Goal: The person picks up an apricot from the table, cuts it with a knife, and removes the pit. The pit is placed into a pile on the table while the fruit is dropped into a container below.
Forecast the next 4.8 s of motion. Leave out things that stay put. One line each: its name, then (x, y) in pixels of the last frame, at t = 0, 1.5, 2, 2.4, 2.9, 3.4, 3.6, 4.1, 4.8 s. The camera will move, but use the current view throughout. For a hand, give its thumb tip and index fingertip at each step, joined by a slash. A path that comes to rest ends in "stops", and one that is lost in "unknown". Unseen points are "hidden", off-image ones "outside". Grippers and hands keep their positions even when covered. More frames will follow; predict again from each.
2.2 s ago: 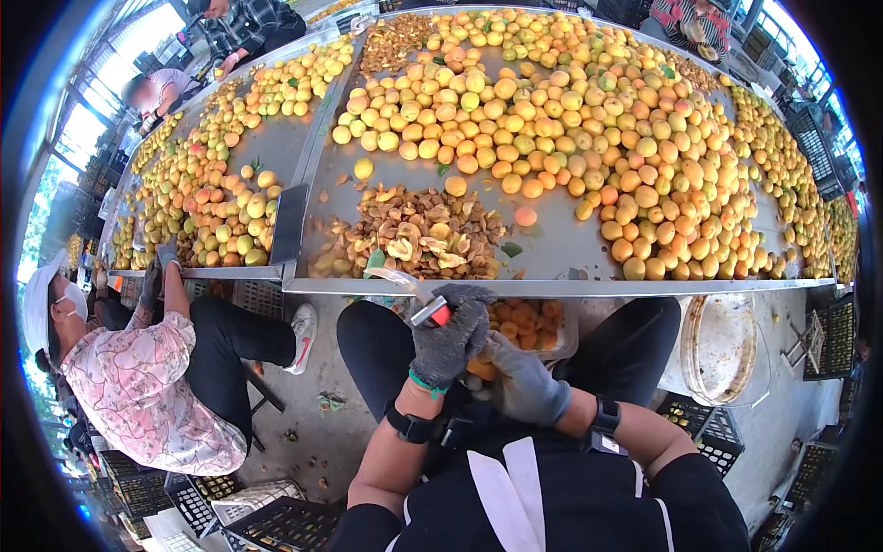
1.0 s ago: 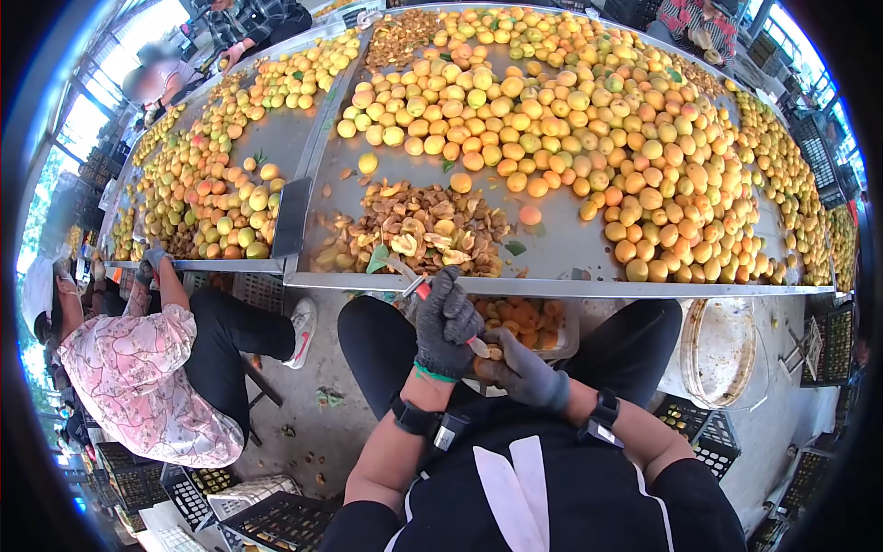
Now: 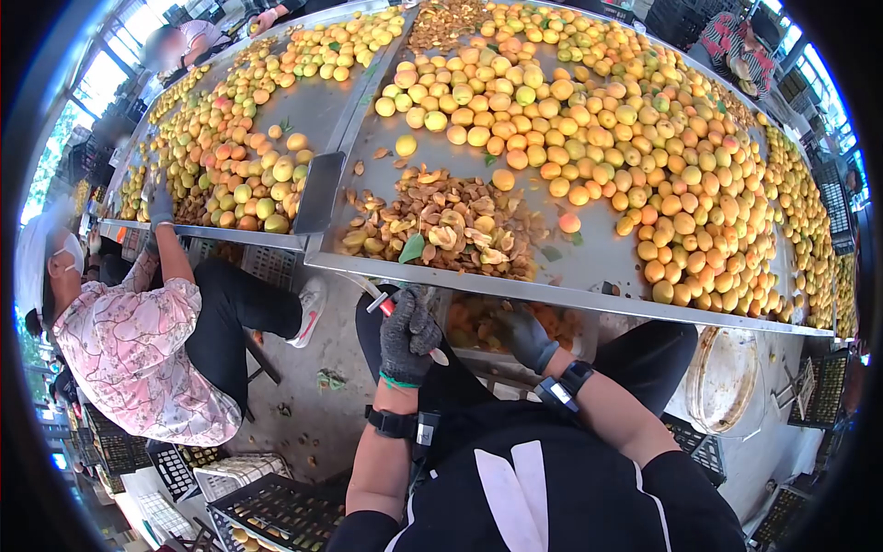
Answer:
curved knife with red handle: (382, 299) (400, 299) (394, 301) (388, 303) (393, 300) (401, 297) (404, 298) (414, 301) (419, 301)
pitted orange apricot: hidden hidden hidden hidden hidden (484, 331) (514, 350) hidden hidden
red-blushed apricot: (568, 222) (573, 241) (568, 248) stops
left hand: (405, 298)/(418, 291) (422, 297)/(426, 307) (417, 302)/(421, 305) (411, 306)/(419, 305) (415, 303)/(426, 300) (423, 299)/(430, 307) (428, 302)/(434, 306) (437, 303)/(439, 310) (437, 305)/(450, 304)
right hand: (496, 333)/(489, 312) (577, 251)/(579, 227) (485, 343)/(481, 330) (465, 321)/(467, 317) (453, 304)/(459, 289) (496, 326)/(478, 317) (531, 336)/(495, 326) (692, 533)/(649, 522) (752, 535)/(737, 531)

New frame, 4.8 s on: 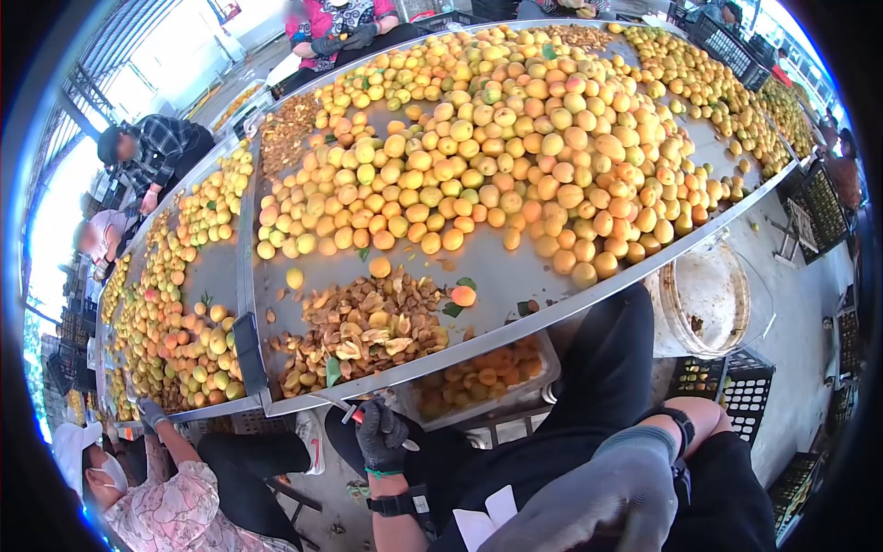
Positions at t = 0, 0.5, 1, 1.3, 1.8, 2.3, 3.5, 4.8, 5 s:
curved knife with red handle: (353, 413) (354, 412) (338, 416) (305, 418) stops
pitted orange apricot: hidden hidden (645, 529) (611, 522) (558, 550) outside hidden hidden hidden
left hand: (370, 409)/(380, 402) (371, 408)/(382, 403) (354, 413)/(363, 409) (308, 412)/(321, 404) (305, 412)/(315, 404) (310, 410)/(320, 403) (315, 408)/(323, 401) stops
right hand: outside outside (690, 517)/outside (666, 503)/(558, 526) (604, 543)/(489, 550) outside outside outside outside

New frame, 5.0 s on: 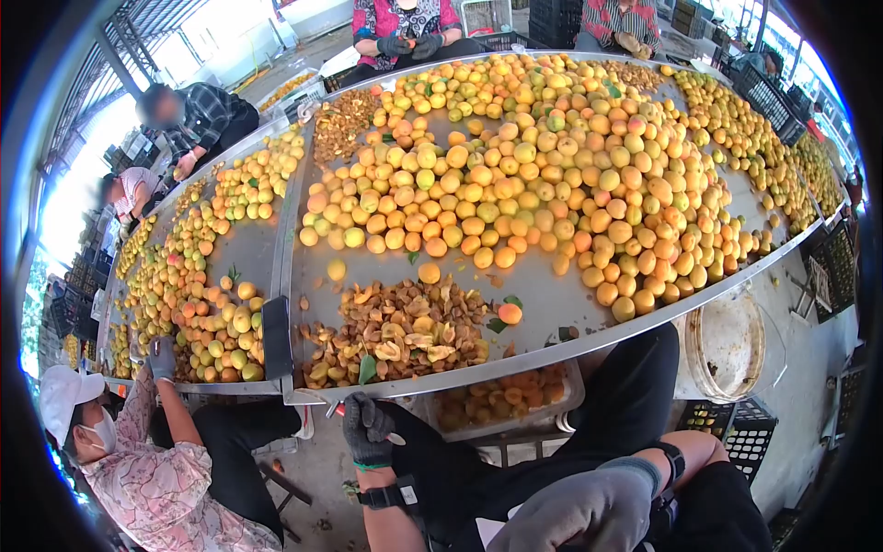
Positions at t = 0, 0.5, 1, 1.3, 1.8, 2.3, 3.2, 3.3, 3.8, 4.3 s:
pile of pits and scraps: (402, 330) (402, 330) (402, 330) (402, 330) (402, 330) (402, 330) (402, 330) (402, 330) (371, 344) (387, 331)
right hand: outside (508, 390)/(491, 377) outside (501, 339)/(497, 320) (534, 245)/(533, 233) (464, 303)/(453, 288) (451, 280)/(450, 260) (451, 290)/(440, 272) (368, 324)/(342, 302) (468, 352)/(444, 302)

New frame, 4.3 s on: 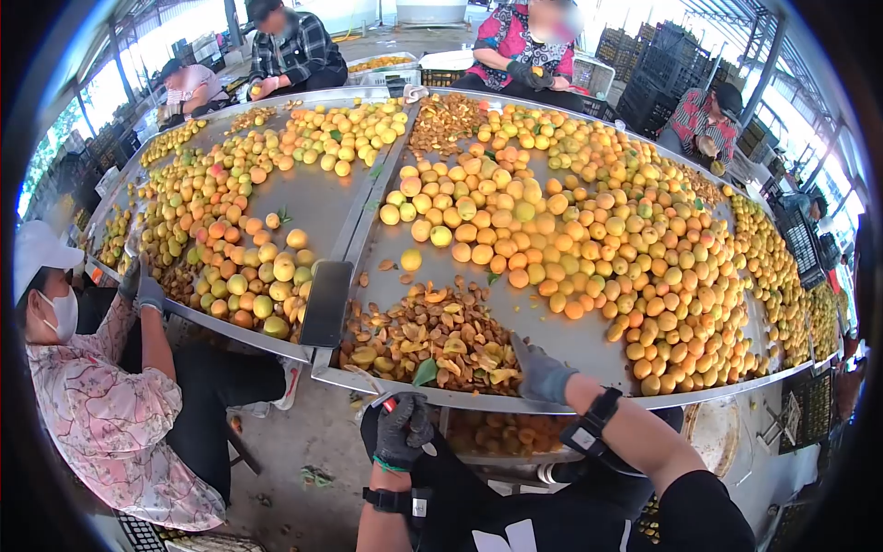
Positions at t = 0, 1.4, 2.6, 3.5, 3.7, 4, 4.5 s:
curved knife with red handle: (386, 402) (387, 403) (389, 400) (398, 403) (399, 402) (405, 411) (444, 419)
yellow apricot: (410, 259) (410, 259) (519, 391) hidden hidden hidden hidden
pile of pits and scraps: (435, 338) (415, 331) (428, 329) stops
left hand: (406, 400)/(420, 403) (408, 403)/(420, 405) (410, 402)/(424, 408) (418, 402)/(432, 403) (419, 403)/(429, 406) (427, 408)/(437, 418) (467, 423)/(479, 424)
right hand: (526, 384)/(518, 331) (458, 295)/(444, 273) (531, 395)/(510, 375) (604, 452)/(598, 437) (659, 462)/(654, 452) (605, 335)/(610, 317) (578, 309)/(592, 292)

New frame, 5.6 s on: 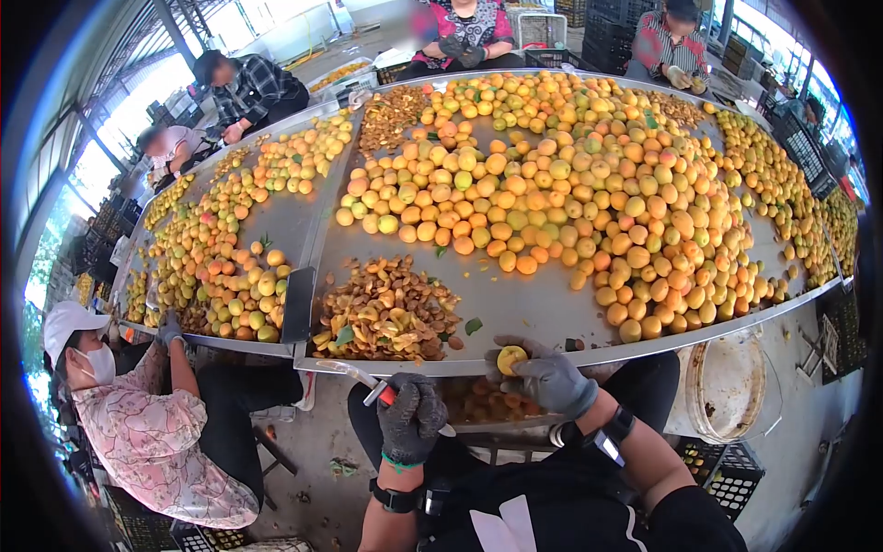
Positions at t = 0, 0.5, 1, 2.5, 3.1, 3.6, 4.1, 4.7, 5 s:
curved knife with red handle: (381, 392) (383, 368) (483, 395) (409, 385) (424, 406) (446, 420) (456, 436) (462, 458) (446, 434)
yellow apricot: (510, 360) (487, 407) (516, 388) (507, 421) (524, 420) (529, 433) (529, 434) (521, 443) (517, 447)
left hand: (413, 388)/(419, 397) (422, 362)/(427, 353) (487, 409)/(475, 395) (438, 376)/(455, 372) (467, 395)/(468, 398) (486, 407)/(499, 406) (506, 429)/(510, 420) (516, 453)/(519, 436) (489, 427)/(501, 426)
right hand: (513, 357)/(500, 341) (492, 395)/(470, 395) (525, 374)/(502, 376) (515, 407)/(494, 409) (524, 433)/(506, 405) (515, 451)/(509, 425) (519, 442)/(506, 423) (518, 450)/(503, 433) (512, 453)/(498, 439)

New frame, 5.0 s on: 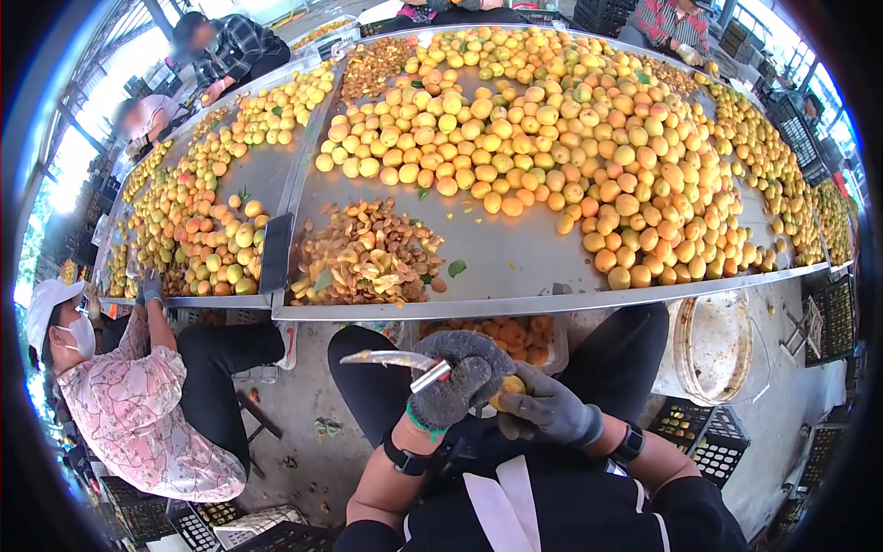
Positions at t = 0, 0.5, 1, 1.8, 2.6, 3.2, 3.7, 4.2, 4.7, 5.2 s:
curved knife with red handle: (432, 370) (426, 360) (420, 322) (441, 327) (424, 339) (454, 325) (441, 305) (423, 302) (384, 282) (348, 276)
yellow apricot: (508, 391) (502, 392) (497, 402) (505, 404) (501, 387) (507, 381) (505, 373) (490, 368) (467, 348) (443, 321)
left hand: (479, 360)/(492, 362) (476, 347)/(482, 348) (456, 315)/(474, 325) (480, 320)/(499, 328) (465, 329)/(479, 334) (513, 327)/(511, 315) (476, 292)/(485, 298) (452, 292)/(466, 297) (404, 271)/(422, 276) (359, 262)/(378, 261)
right hand: (503, 396)/(487, 382) (498, 401)/(486, 378) (503, 413)/(483, 388) (513, 384)/(490, 377) (509, 356)/(483, 362) (515, 332)/(490, 332) (517, 331)/(496, 336) (496, 341)/(471, 334) (478, 316)/(459, 332) (454, 298)/(435, 326)

